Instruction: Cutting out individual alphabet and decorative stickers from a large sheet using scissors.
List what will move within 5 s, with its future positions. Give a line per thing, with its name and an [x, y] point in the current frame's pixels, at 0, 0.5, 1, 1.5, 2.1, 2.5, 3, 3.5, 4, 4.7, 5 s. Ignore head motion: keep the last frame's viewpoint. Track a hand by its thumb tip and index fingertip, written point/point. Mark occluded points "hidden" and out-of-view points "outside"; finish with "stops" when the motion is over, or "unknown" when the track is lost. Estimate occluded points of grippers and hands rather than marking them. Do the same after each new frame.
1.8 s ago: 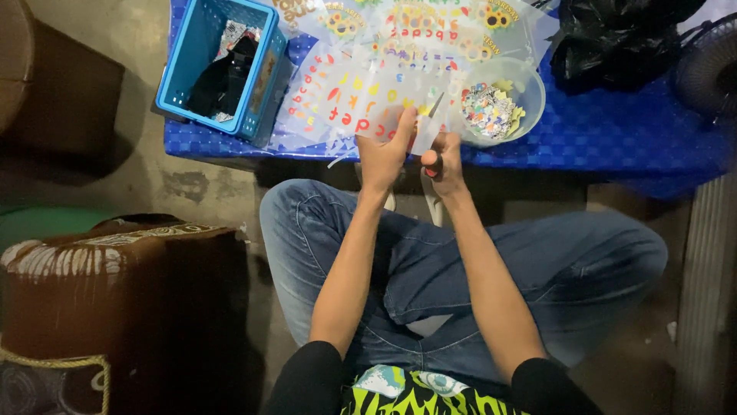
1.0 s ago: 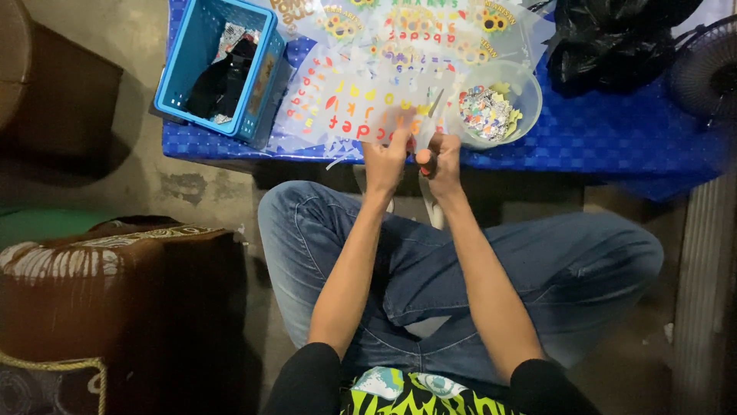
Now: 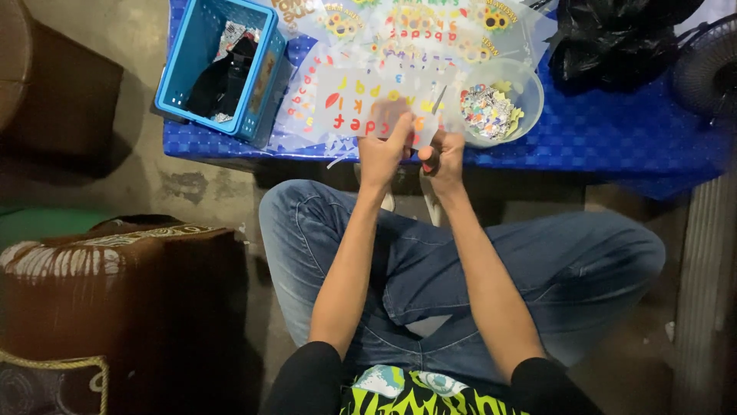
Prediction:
black-handled scissors: [432, 131] [428, 129] [433, 130] [429, 127] [426, 131] [426, 133] [424, 136] [420, 136] stops
translucent alphabet sticker sheet: [380, 106] [375, 101] [382, 104] [376, 104] [368, 99] [364, 95] [365, 93] [360, 87] [370, 78] [379, 66] [390, 69]
left hand: [409, 111]/[409, 123] [402, 113]/[399, 110] [414, 103]/[413, 134] [409, 107]/[396, 110] [399, 113]/[388, 111] [395, 112]/[388, 105] [394, 109]/[393, 116] [389, 106]/[392, 129] [387, 102]/[394, 127] [393, 104]/[388, 98] [391, 105]/[398, 104]
right hand: [420, 157]/[410, 145] [410, 153]/[413, 146] [422, 154]/[411, 142] [410, 155]/[413, 152] [407, 152]/[423, 157] [405, 155]/[416, 158] [402, 159]/[420, 164] [403, 160]/[418, 166] [400, 162]/[412, 163] stops

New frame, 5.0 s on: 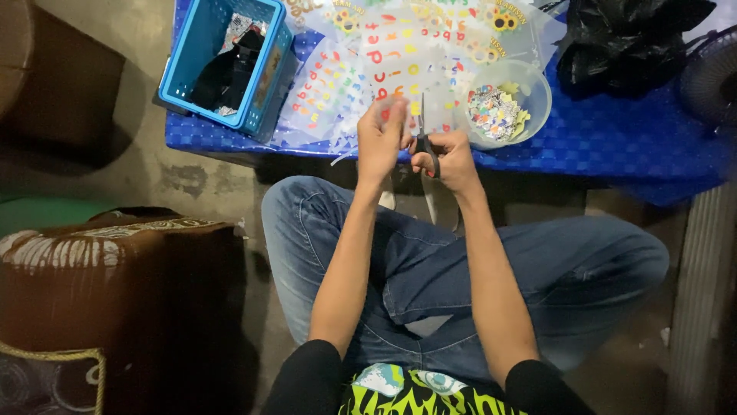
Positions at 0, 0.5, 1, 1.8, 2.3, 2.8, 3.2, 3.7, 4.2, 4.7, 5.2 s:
black-handled scissors: [423, 135] [423, 134] [427, 139] [427, 147] [429, 151] [428, 150] [434, 133] [446, 129] [443, 132] stops
translucent alphabet sticker sheet: [398, 67] [408, 61] [427, 66] [433, 84] [434, 93] [441, 97] [419, 87] [419, 93] [418, 96] [416, 106] [402, 92]
left hand: [398, 103]/[405, 102] [394, 100]/[409, 112] [407, 106]/[410, 123] [404, 111]/[401, 129] [412, 116]/[400, 136] [409, 111]/[404, 132] [418, 105]/[409, 131] [431, 116]/[424, 136] [430, 118]/[423, 143] [436, 124]/[426, 135] [420, 112]/[417, 133]
right hand: [403, 159]/[414, 162] [405, 157]/[415, 161] [419, 167]/[418, 168] [422, 178]/[428, 172] [425, 177]/[428, 175] [422, 181]/[428, 173] [421, 154]/[415, 156] [440, 149]/[435, 157] [409, 140]/[435, 155] [411, 151]/[440, 157] [431, 163]/[437, 161]

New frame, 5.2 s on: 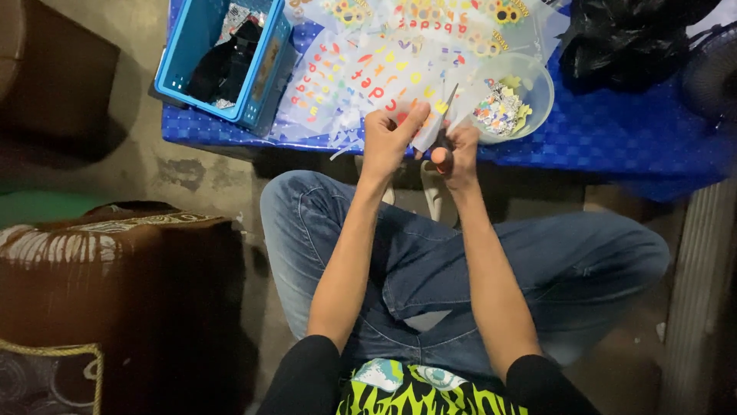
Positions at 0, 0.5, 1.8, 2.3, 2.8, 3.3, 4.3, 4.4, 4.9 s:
black-handled scissors: [442, 128] [444, 125] [439, 143] stops
translucent alphabet sticker sheet: [403, 85] [407, 90] [396, 92] [414, 84] [419, 96] [422, 98] stops
left hand: [421, 106]/[418, 127] [429, 106]/[426, 133] [413, 124]/[399, 142] [404, 107]/[405, 121] [410, 106]/[408, 96] [413, 110]/[408, 97] [411, 113]/[401, 87] stops
right hand: [432, 158]/[438, 156] [425, 154]/[428, 151] [438, 179]/[437, 169] [432, 185]/[436, 174] [428, 179]/[434, 172] [427, 176]/[429, 168] [429, 183]/[435, 170] [428, 181]/[435, 171] [432, 177]/[433, 167]

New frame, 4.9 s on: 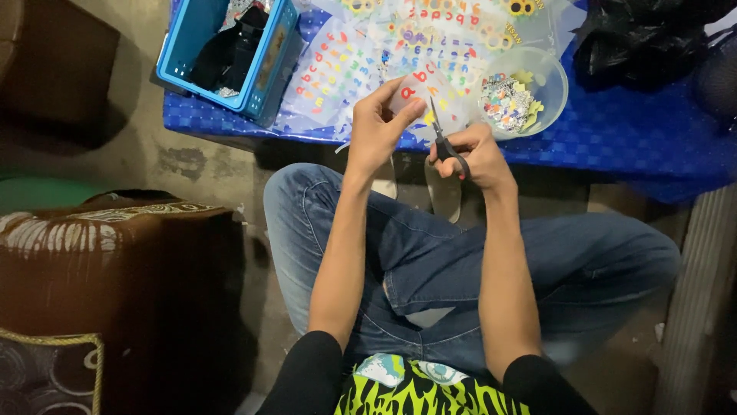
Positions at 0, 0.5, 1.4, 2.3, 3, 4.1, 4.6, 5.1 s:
black-handled scissors: [441, 138] [437, 127] [453, 119] [456, 124] [449, 136] [446, 137] [441, 142] [442, 127]
translucent alphabet sticker sheet: [432, 90] [425, 83] [421, 88] [420, 80] [421, 77] [427, 78] [422, 80] [432, 63]
left hand: [423, 104]/[413, 78] [420, 105]/[412, 102] [441, 103]/[432, 120] [431, 97]/[433, 116] [426, 101]/[426, 103] [423, 116]/[420, 94] [421, 108]/[410, 69] [418, 92]/[418, 90]
right hand: [437, 171]/[438, 161] [434, 153]/[420, 154] [444, 145]/[435, 141] [439, 144]/[436, 147] [455, 173]/[443, 159] [443, 161]/[445, 147] [439, 175]/[437, 161] [422, 156]/[433, 143]

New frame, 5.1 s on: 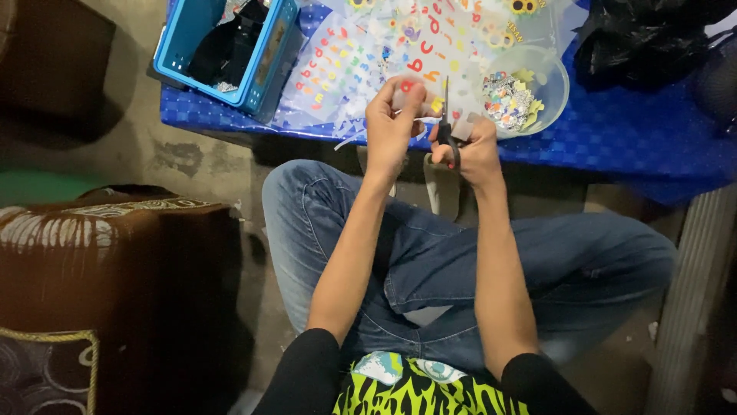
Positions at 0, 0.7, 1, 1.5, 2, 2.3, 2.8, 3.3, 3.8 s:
black-handled scissors: [444, 124] [466, 144] [440, 140] [444, 130] [429, 147] [431, 146] [430, 144] [430, 138] [436, 140]
translucent alphabet sticker sheet: [435, 60] [410, 62] [432, 74] [450, 80] [411, 68] [409, 67] [405, 65] [410, 63] [425, 70]
left hand: [421, 89]/[421, 87] [404, 83]/[406, 83] [420, 88]/[420, 85] [429, 89]/[429, 95] [400, 82]/[401, 78] [396, 83]/[398, 78] [392, 84]/[394, 80] [394, 86]/[396, 82] [408, 89]/[413, 89]
right hand: [424, 154]/[435, 141] [501, 174]/[440, 170] [437, 167]/[433, 168] [428, 162]/[435, 155] [423, 177]/[426, 169] [428, 177]/[419, 159] [428, 176]/[422, 166] [427, 174]/[432, 164] [435, 168]/[423, 157]

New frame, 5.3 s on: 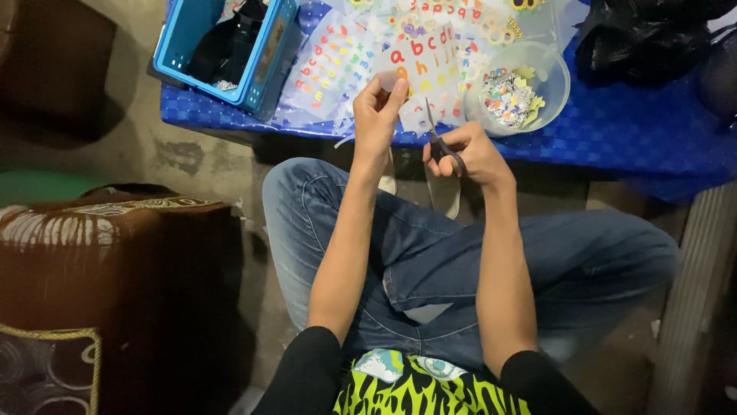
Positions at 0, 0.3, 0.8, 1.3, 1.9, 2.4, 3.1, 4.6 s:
translucent alphabet sticker sheet: [424, 69] [419, 69] [422, 68] [429, 70] [433, 73] [431, 73] [433, 71] [453, 80]
left hand: [403, 84]/[408, 83] [405, 84]/[410, 81] [404, 83]/[409, 81] [402, 83]/[408, 76] [415, 87]/[420, 85] [420, 87]/[426, 83] [423, 87]/[429, 87] [430, 93]/[435, 96]
right hand: [434, 168]/[429, 161] [439, 165]/[427, 159] [429, 169]/[431, 159] [424, 170]/[435, 162] [431, 162]/[432, 155] [428, 160]/[433, 150] [423, 158]/[431, 147] [429, 157]/[454, 157]

